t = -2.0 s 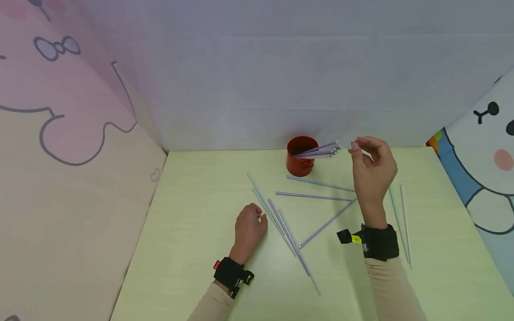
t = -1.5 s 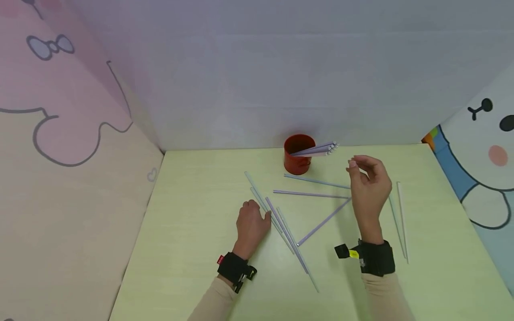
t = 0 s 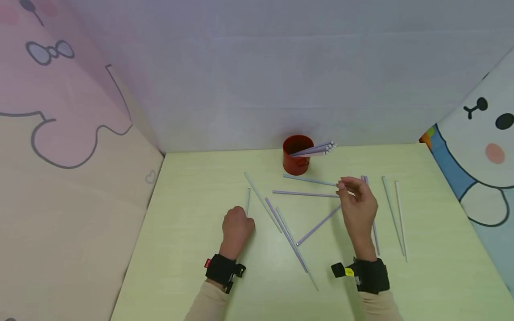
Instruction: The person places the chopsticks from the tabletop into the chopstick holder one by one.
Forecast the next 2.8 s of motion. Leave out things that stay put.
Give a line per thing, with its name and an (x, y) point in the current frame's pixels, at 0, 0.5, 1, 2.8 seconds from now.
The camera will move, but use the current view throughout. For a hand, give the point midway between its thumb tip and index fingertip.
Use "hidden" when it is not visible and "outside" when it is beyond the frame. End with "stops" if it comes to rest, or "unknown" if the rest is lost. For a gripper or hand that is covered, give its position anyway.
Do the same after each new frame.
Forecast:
pale green chopstick: (246, 223) (242, 224) (250, 212) (319, 179)
left hand: (244, 222) (239, 225) (247, 214) (269, 211)
right hand: (340, 183) (326, 190) (310, 193) (330, 174)

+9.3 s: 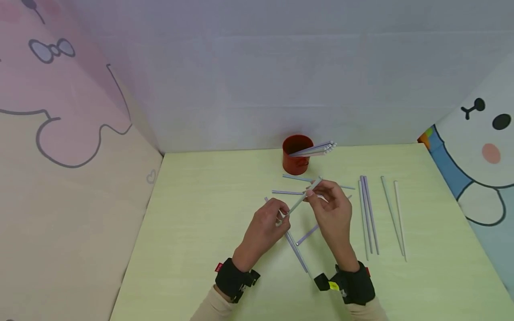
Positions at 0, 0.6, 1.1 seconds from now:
pale green chopstick: (299, 202) (324, 180) hidden
right hand: (310, 189) (340, 167) unknown

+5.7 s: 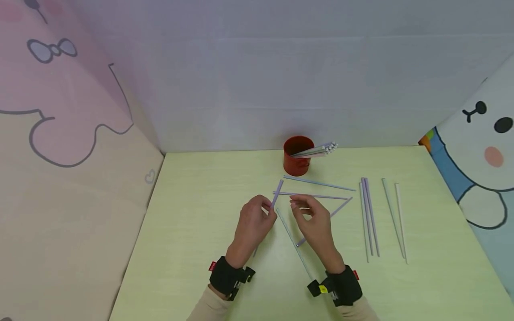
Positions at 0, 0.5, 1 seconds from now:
purple chopstick: (268, 218) (279, 214) (289, 206)
left hand: (271, 209) (282, 210) (285, 210)
right hand: (290, 202) (288, 200) (298, 194)

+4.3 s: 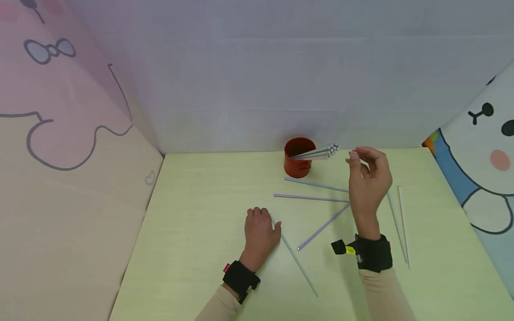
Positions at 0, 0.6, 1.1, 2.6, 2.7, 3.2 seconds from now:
pale green chopstick: (293, 254) (263, 258) (258, 249) (286, 201) (286, 201) (317, 184)
left hand: (271, 220) (263, 222) (263, 220) (283, 203) (284, 202) (279, 205)
right hand: (353, 152) (341, 175) (313, 193) (283, 209) (285, 207) (319, 182)

